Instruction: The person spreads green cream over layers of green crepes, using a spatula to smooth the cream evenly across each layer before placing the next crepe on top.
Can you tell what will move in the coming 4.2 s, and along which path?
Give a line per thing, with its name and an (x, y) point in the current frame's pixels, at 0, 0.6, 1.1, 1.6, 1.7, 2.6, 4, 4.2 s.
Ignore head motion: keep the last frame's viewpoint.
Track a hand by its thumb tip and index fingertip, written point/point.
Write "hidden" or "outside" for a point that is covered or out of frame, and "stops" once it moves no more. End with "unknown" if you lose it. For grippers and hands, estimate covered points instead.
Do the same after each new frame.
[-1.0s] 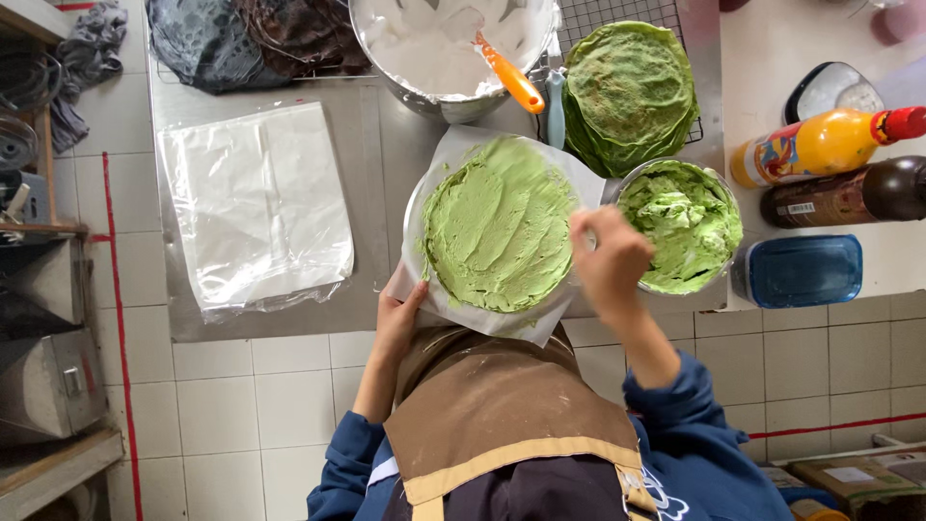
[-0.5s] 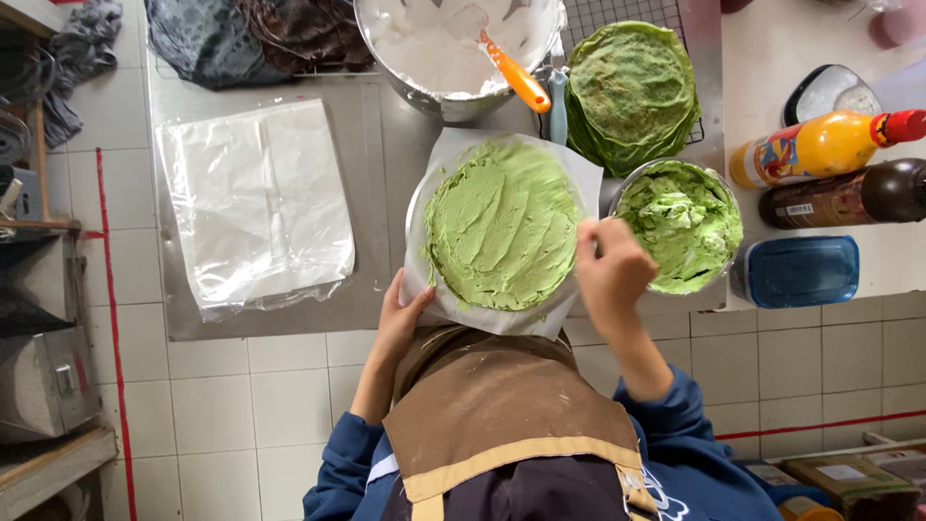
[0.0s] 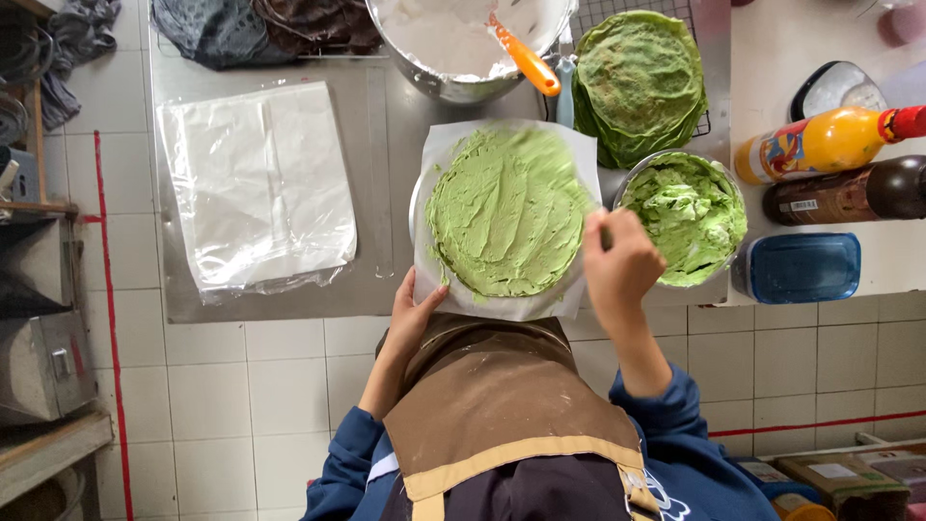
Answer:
green spatula: (564, 177) (488, 266) (515, 240) (562, 253) (545, 276) (551, 295) (557, 187) (507, 201)
right hand: (591, 214)/(595, 227) (518, 292)/(527, 302) (556, 255)/(566, 264) (601, 276)/(607, 282) (575, 286)/(579, 292) (580, 313)/(588, 319) (583, 203)/(591, 216) (525, 222)/(531, 232)

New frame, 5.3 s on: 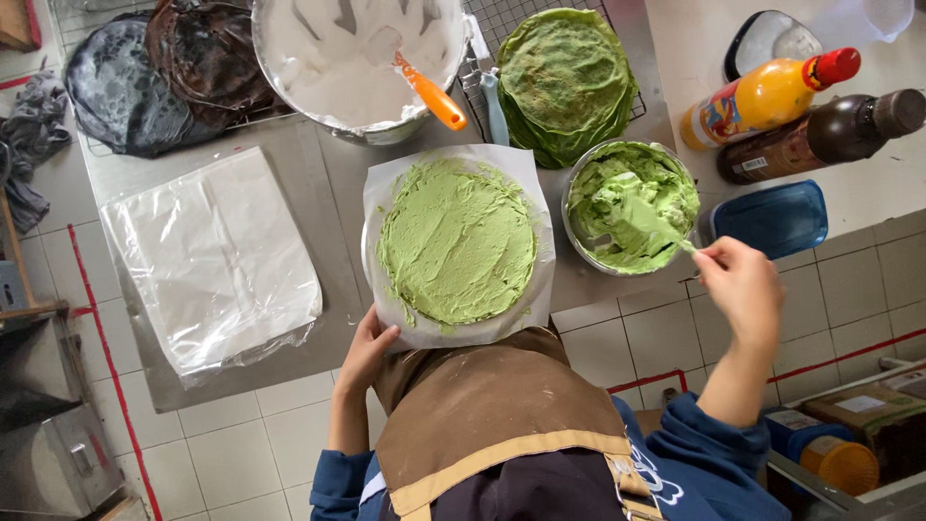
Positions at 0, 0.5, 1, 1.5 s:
green spatula: (666, 232) (673, 253) stops
left hand: (402, 329)/(396, 295) (367, 306)/(371, 284) (384, 292)/(367, 273) (615, 154)/(610, 141)
right hand: (700, 251)/(704, 254) (674, 210)/(688, 203) (596, 125)/(597, 114) (590, 131)/(591, 128)

